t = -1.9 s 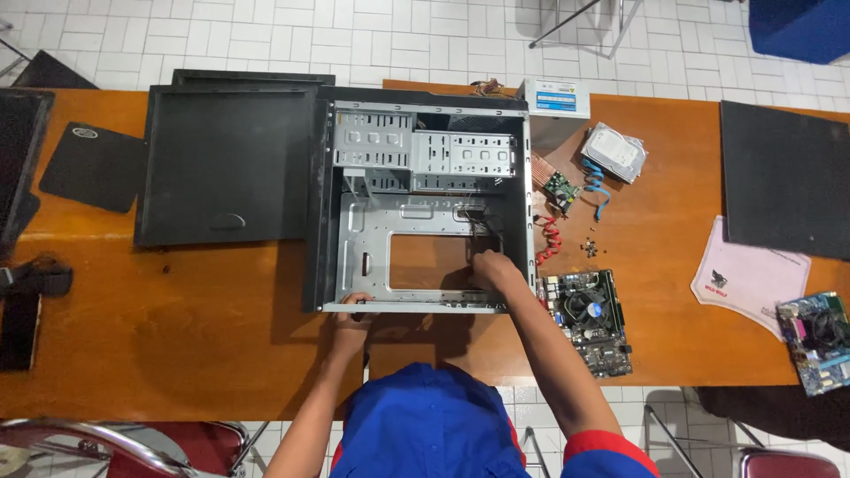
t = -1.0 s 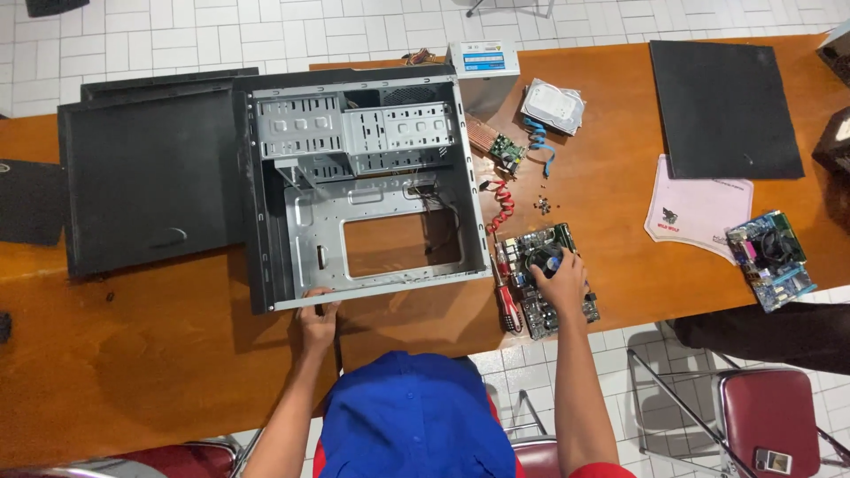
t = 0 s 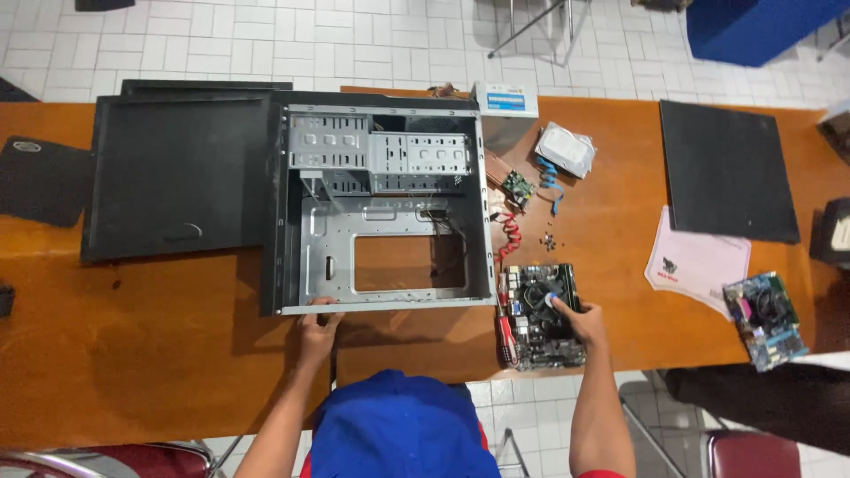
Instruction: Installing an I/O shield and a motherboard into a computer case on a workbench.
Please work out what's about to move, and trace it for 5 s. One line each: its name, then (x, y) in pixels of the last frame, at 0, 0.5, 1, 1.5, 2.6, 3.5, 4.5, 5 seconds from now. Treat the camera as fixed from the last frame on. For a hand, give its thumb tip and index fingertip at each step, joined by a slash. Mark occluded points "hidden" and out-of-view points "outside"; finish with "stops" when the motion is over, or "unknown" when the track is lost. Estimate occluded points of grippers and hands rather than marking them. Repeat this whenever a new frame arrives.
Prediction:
black motherboard with CPU fan: (545, 316) (546, 316) (546, 319) (545, 325) (541, 352) (598, 321) (391, 296) (394, 297)
left hand: (343, 309)/(333, 305) (342, 309)/(333, 306) (342, 312)/(334, 303) (341, 313)/(330, 300) (339, 311)/(341, 304) (342, 312)/(337, 302) (374, 311)/(365, 269) (390, 301)/(343, 264)
right hand: (551, 302)/(574, 307) (555, 304)/(570, 315) (556, 303)/(561, 312) (555, 307)/(574, 314) (557, 332)/(582, 349) (621, 320)/(599, 303) (402, 285)/(413, 251) (403, 288)/(440, 240)

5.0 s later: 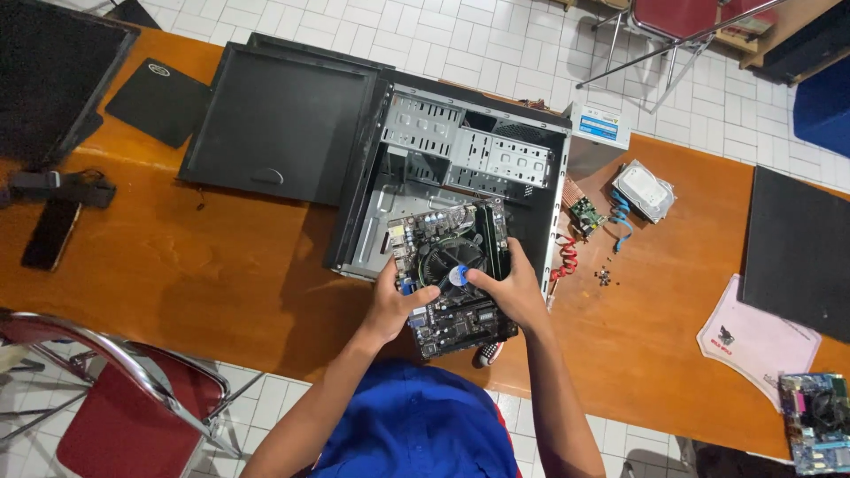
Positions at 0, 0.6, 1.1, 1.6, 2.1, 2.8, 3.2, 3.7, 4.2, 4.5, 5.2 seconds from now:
black motherboard with CPU fan: (453, 280) (447, 287) (455, 301) (451, 271) (453, 274) (472, 242) (484, 227) (458, 233) (441, 247) stops
left hand: (451, 282)/(409, 239) (432, 290)/(412, 257) (431, 302)/(420, 271) (425, 260)/(413, 242) (435, 273)/(413, 253) (377, 239)/(404, 228) (363, 302)/(374, 311) (363, 293)/(367, 291) (365, 266)/(371, 263) (386, 265)/(386, 265) (387, 266)/(377, 285)
right hand: (463, 275)/(505, 242) (465, 267)/(501, 214) (490, 254)/(489, 225) (489, 291)/(509, 227) (490, 259)/(503, 216) (493, 205)/(485, 187) (475, 210)/(481, 180) (437, 215)/(451, 175) (419, 242)/(422, 209) (422, 243)/(422, 213) (425, 247)/(430, 205)

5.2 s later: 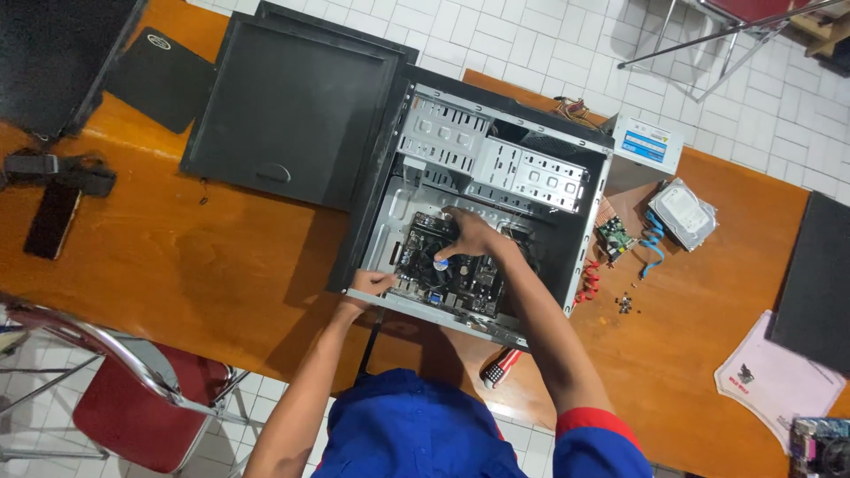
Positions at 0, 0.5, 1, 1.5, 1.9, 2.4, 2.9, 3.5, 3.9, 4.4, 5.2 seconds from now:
left hand: (395, 271)/(384, 291) (402, 266)/(395, 260) stops
right hand: (436, 262)/(445, 213) (510, 232)/(518, 227) (511, 271)/(512, 274) (501, 269)/(514, 271) (502, 267)/(522, 262) (504, 268)/(520, 260) (500, 270)/(519, 260) (501, 272)/(520, 261) (504, 269)/(523, 258) (510, 267)/(527, 252) (506, 271)/(515, 249)

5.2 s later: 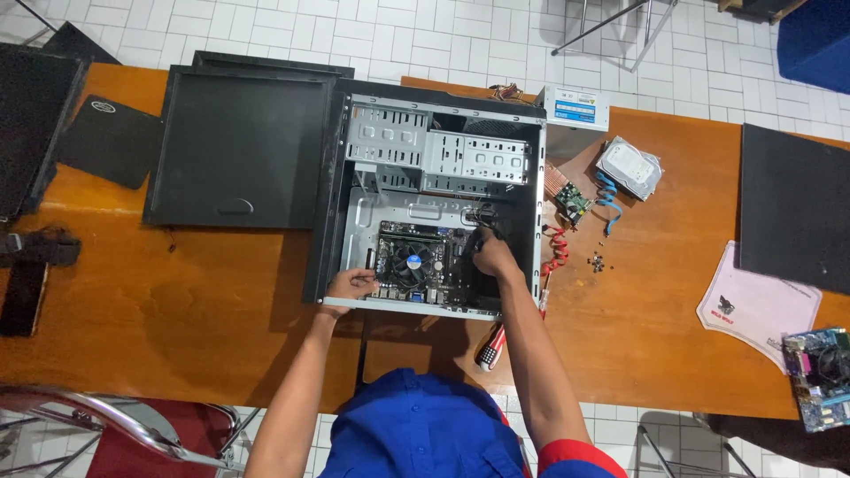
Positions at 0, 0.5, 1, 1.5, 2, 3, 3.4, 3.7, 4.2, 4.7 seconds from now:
left hand: (381, 283)/(374, 274) (381, 283)/(374, 273) (373, 278)/(371, 271) (359, 282)/(373, 286) (355, 299)/(372, 283) (371, 304)/(377, 288) (370, 303)/(377, 286) (370, 302)/(374, 284) (373, 303)/(375, 287) (380, 305)/(376, 286)

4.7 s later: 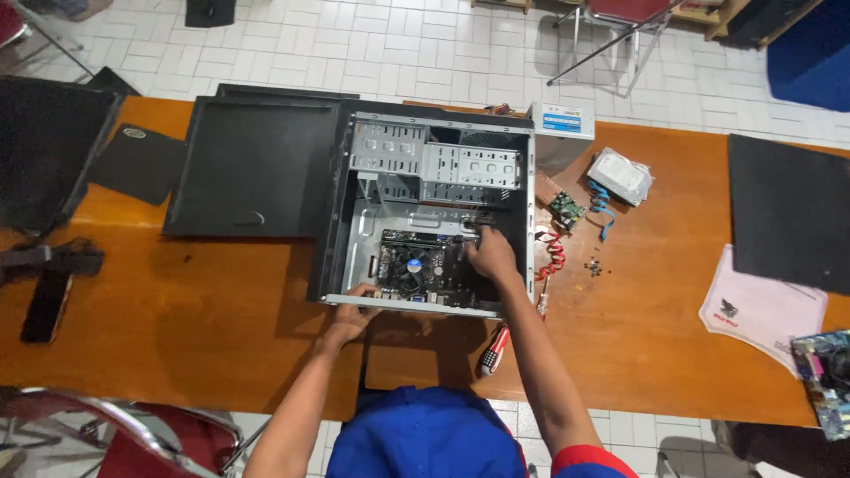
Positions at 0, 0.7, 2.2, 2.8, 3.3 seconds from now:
right hand: (472, 245)/(481, 232) (558, 336)/(557, 341) (578, 311)/(583, 311) (597, 275)/(601, 273) (596, 278)/(600, 277)

